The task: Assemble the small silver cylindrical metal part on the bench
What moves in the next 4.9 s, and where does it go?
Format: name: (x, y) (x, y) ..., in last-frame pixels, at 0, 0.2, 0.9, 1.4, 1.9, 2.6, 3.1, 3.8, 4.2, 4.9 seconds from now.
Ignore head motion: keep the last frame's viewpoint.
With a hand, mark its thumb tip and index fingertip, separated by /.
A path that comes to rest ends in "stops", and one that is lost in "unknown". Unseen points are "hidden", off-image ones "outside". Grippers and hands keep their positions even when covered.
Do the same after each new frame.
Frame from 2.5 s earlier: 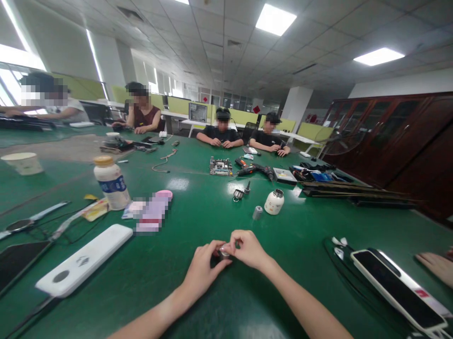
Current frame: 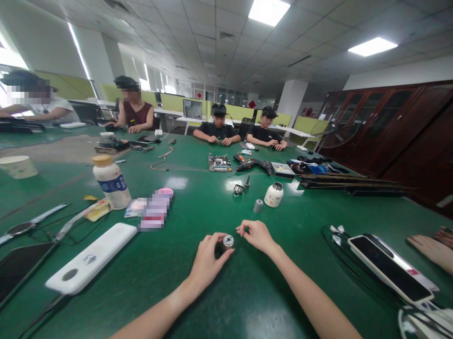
right hand: (243, 232)/(241, 236) (238, 229)/(242, 235) (237, 239)/(235, 249) (231, 235)/(233, 237) (238, 238)/(234, 246) (238, 226)/(243, 232) (236, 230)/(241, 237) (230, 237)/(234, 249) (230, 239)/(234, 250) (226, 239)/(235, 243)

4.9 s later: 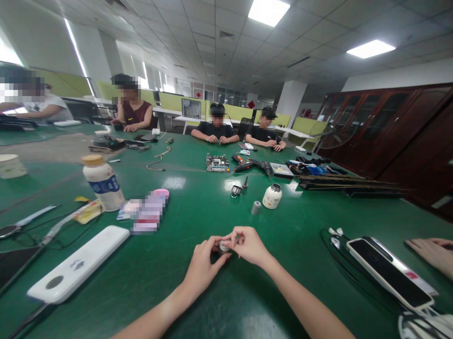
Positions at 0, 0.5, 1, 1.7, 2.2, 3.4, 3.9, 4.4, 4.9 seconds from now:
right hand: (223, 243)/(232, 247) (225, 244)/(229, 251) (231, 245)/(230, 251) (233, 225)/(244, 235) (233, 234)/(242, 241) (223, 244)/(232, 249) (227, 243)/(232, 253) (223, 242)/(230, 252) (223, 244)/(233, 253)

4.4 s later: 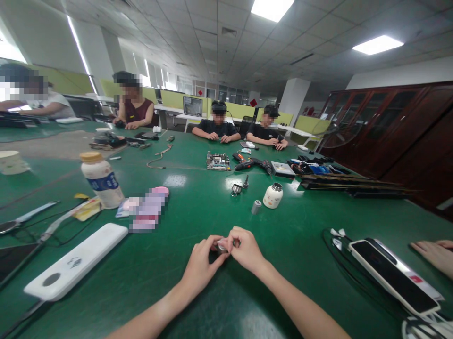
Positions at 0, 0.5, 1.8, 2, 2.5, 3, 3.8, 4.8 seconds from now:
right hand: (221, 242)/(228, 252) (222, 243)/(232, 253) (218, 244)/(232, 248) (219, 243)/(232, 247) (217, 243)/(233, 247) (223, 243)/(241, 249) (231, 230)/(244, 239) (221, 241)/(236, 250)

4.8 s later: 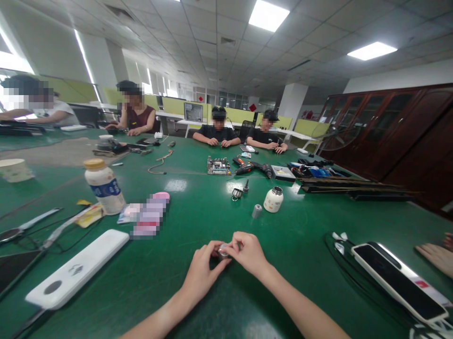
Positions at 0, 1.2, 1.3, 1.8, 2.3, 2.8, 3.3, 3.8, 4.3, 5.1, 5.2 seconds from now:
right hand: (222, 247)/(237, 255) (226, 248)/(232, 258) (225, 248)/(232, 260) (234, 236)/(242, 246) (228, 237)/(241, 249) (228, 233)/(237, 239) (226, 243)/(236, 243) (233, 240)/(238, 242) (225, 246)/(234, 251) (230, 242)/(230, 245) (230, 242)/(230, 244)

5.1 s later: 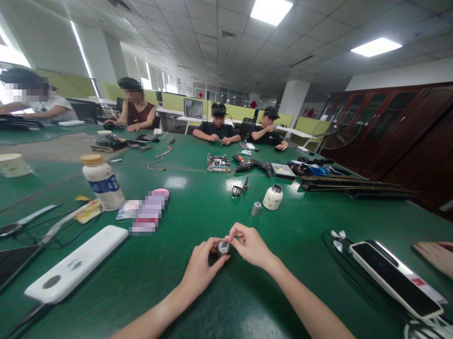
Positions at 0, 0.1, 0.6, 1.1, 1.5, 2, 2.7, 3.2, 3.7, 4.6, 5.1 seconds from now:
right hand: (229, 238)/(229, 242) (229, 238)/(229, 241) (228, 247)/(226, 250) (236, 231)/(237, 235) (230, 232)/(237, 236) (223, 244)/(229, 248) (227, 244)/(228, 250) (233, 234)/(236, 238) (227, 234)/(236, 238) (226, 244)/(229, 249) (230, 247)/(228, 253)

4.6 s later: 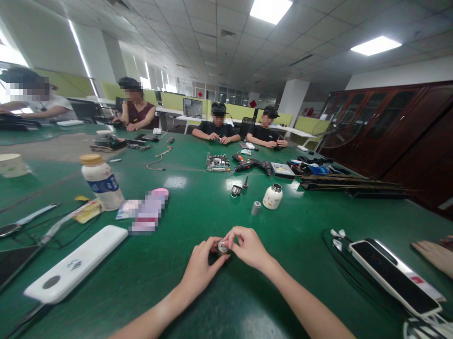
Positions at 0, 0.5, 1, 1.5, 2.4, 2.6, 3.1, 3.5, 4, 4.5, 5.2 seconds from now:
right hand: (225, 243)/(228, 249) (230, 246)/(228, 253) (226, 239)/(233, 249) (233, 231)/(238, 237) (223, 238)/(233, 237) (223, 245)/(228, 244) (232, 229)/(238, 234) (227, 234)/(235, 238) (222, 241)/(230, 246) (227, 247)/(227, 252) (225, 245)/(230, 248)

